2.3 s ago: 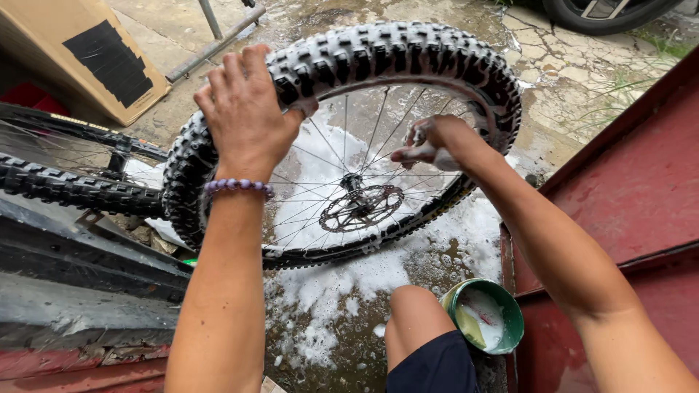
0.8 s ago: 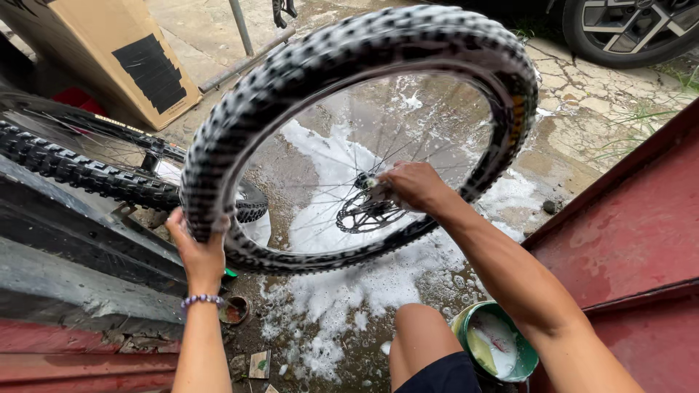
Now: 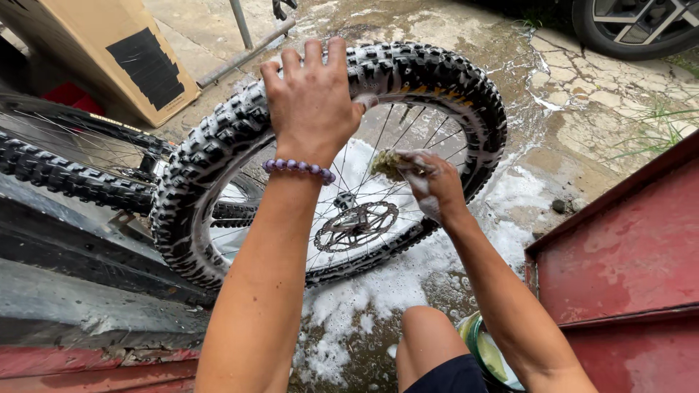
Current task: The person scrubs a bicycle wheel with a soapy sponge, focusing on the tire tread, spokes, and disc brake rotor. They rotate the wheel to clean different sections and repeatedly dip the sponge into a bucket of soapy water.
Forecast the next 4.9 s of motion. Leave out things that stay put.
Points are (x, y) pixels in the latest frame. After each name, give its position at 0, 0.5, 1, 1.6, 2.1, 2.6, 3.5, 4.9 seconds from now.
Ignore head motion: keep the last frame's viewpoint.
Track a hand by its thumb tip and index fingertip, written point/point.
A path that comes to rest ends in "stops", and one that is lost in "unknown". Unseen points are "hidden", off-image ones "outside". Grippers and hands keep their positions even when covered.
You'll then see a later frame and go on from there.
soapy bicycle wheel with knobby tire: (336, 175) (340, 177) (337, 178) (348, 175) (334, 175) (343, 173) (338, 175) (361, 213)
yellow-green sponge: (388, 164) (367, 205) (371, 205) (386, 202) (415, 187) (382, 209) (385, 203) (506, 375)
left hand: (370, 103)/(332, 39) (370, 106)/(341, 46) (368, 102)/(343, 38) (388, 102)/(361, 37) (368, 102)/(326, 38) (377, 104)/(339, 36) (339, 116)/(308, 42) (298, 154)/(293, 141)
right hand: (401, 173)/(394, 164) (365, 220)/(372, 209) (381, 211)/(372, 207) (384, 189)/(385, 188) (431, 188)/(429, 194) (393, 212)/(386, 209) (393, 208)/(387, 195) (512, 351)/(502, 354)

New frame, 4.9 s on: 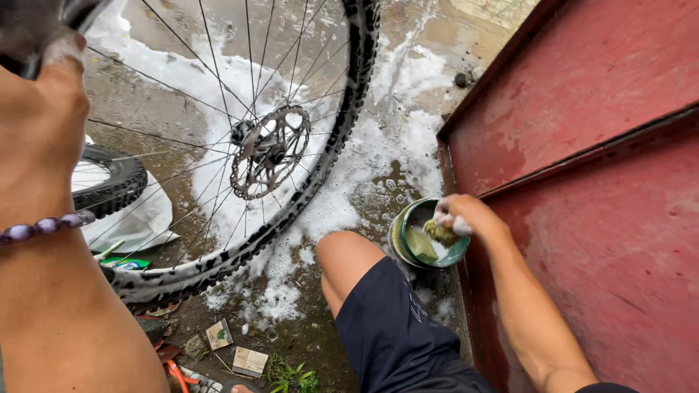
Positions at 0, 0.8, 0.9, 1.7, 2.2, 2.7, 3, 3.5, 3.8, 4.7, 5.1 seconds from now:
soapy bicycle wheel with knobby tire: (224, 126) (194, 97) (174, 85) outside outside outside outside outside outside outside outside
yellow-green sponge: (440, 230) (412, 232) hidden hidden hidden hidden hidden hidden hidden hidden hidden
red scrub brush: hidden hidden hidden (455, 130) (473, 32) outside outside outside outside outside outside
left hand: (67, 64)/(48, 45) (72, 9)/outside (50, 2)/outside outside outside outside outside outside outside outside outside
right hand: (442, 208)/(434, 214) (408, 237)/(412, 229) (406, 233)/(410, 225) (449, 89)/(456, 105) outside/(457, 29) outside outside outside outside outside outside

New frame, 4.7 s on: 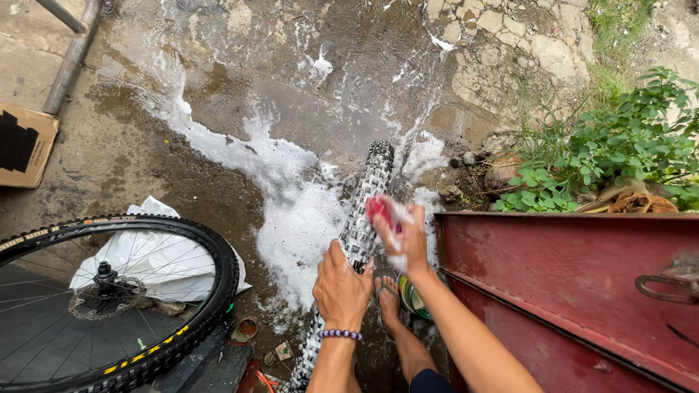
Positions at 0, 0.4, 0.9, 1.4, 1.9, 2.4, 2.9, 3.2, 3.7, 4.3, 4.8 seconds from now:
soapy bicycle wheel with knobby tire: (349, 251) (357, 235) (364, 231) (372, 232) (355, 271) (347, 285) (338, 258) (338, 249) (343, 249) (335, 252) (333, 233)
red scrub brush: (379, 212) (386, 177) (388, 195) (391, 198) (369, 246) (358, 267) (372, 186) (358, 214) (371, 169) (359, 216) (348, 243)
left hand: (366, 267)/(334, 245) (374, 260)/(338, 235) (379, 253)/(345, 229) (390, 265)/(355, 232) (366, 319)/(338, 283) (373, 324)/(338, 298) (353, 288)/(321, 270) (349, 274)/(318, 257) (356, 275)/(324, 258) (350, 279)/(319, 260) (351, 262)/(321, 247)
right hand: (377, 209)/(384, 193) (388, 176)/(392, 168) (389, 191)/(393, 181) (387, 207)/(389, 186) (365, 261)/(361, 238) (360, 260)/(358, 241) (364, 200)/(367, 183) (355, 216)/(360, 198) (365, 178)/(367, 171) (358, 219)/(361, 203) (353, 236)/(355, 216)

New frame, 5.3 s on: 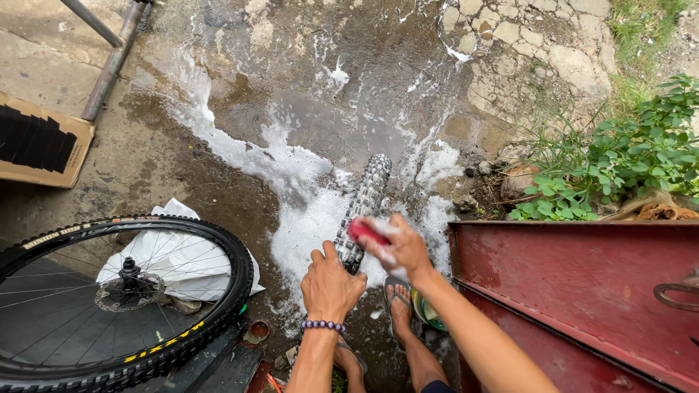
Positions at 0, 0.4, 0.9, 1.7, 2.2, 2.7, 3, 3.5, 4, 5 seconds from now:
soapy bicycle wheel with knobby tire: (347, 251) (353, 270) (328, 292) (339, 241) (344, 243) (357, 252) (358, 237) (358, 260) (359, 275) (344, 245)
red scrub brush: (367, 233) (380, 197) (340, 291) (349, 241) (362, 226) (387, 192) (380, 214) (393, 203) (406, 186) (352, 252)
left hand: (358, 275)/(330, 254) (365, 294)/(319, 266) (343, 345)/(312, 324) (352, 274)/(323, 256) (356, 277)/(326, 261) (369, 283)/(342, 267) (371, 268)/(343, 250) (372, 295)/(343, 275) (390, 314)/(359, 285) (348, 277)/(327, 256)
right hand: (367, 231)/(369, 210) (375, 203)/(378, 182) (343, 281)/(337, 262) (349, 236)/(352, 216) (364, 221)/(365, 203) (385, 190)/(388, 180) (390, 204)/(393, 190) (392, 200)/(393, 188) (390, 198)/(395, 190) (351, 248)/(351, 225)

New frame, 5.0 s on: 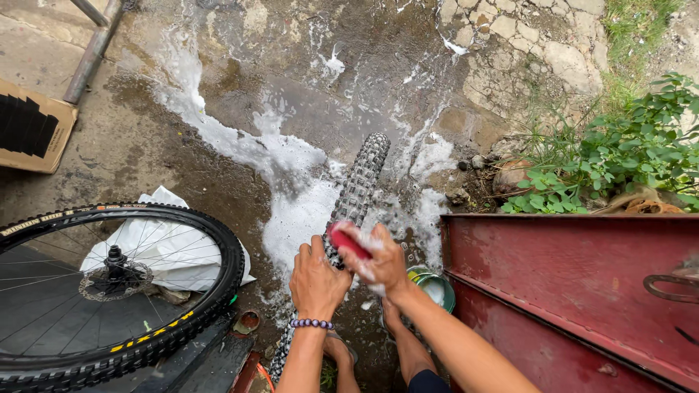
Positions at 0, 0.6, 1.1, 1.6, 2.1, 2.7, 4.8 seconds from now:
soapy bicycle wheel with knobby tire: (341, 235) (348, 228) (352, 224) (354, 252) (344, 263) (340, 253) (303, 193)
red scrub brush: (348, 242) (386, 144) (372, 182) (390, 141) (382, 178) (348, 237) (452, 298)
left hand: (345, 267)/(323, 247) (359, 253)/(328, 233) (371, 249)/(340, 231) (362, 320)/(329, 290) (365, 308)/(330, 274) (352, 275)/(325, 251) (274, 218)/(238, 197)
right hand: (348, 238)/(348, 214) (379, 155)/(381, 147) (368, 189)/(370, 169) (379, 148)/(386, 129) (367, 201)/(368, 181) (346, 237)/(348, 212) (448, 294)/(446, 300)

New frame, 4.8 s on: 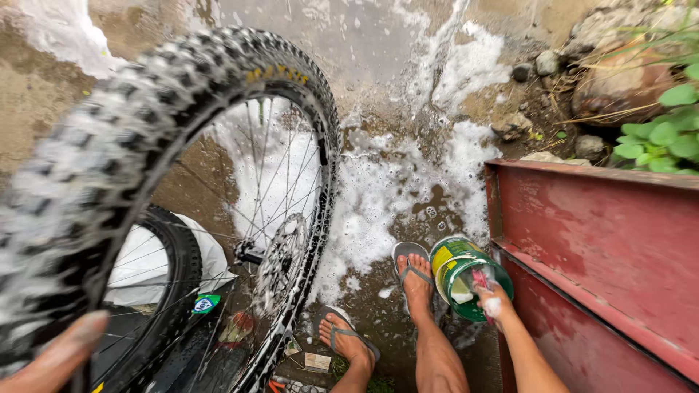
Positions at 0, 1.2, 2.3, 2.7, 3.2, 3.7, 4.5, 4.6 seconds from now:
soapy bicycle wheel with knobby tire: (208, 224) outside outside outside (263, 371) outside outside outside
red scrub brush: (482, 288) (249, 177) (238, 375) (215, 360) (269, 185) (276, 266) (277, 177) (254, 217)
left hand: (137, 303)/(50, 275) outside outside outside outside outside outside outside
right hand: (476, 284)/(473, 289) (230, 176)/(263, 154) outside/(223, 313) outside/(202, 308) (238, 226)/(264, 143) (233, 300)/(271, 234) (237, 175)/(279, 156) (222, 240)/(263, 189)

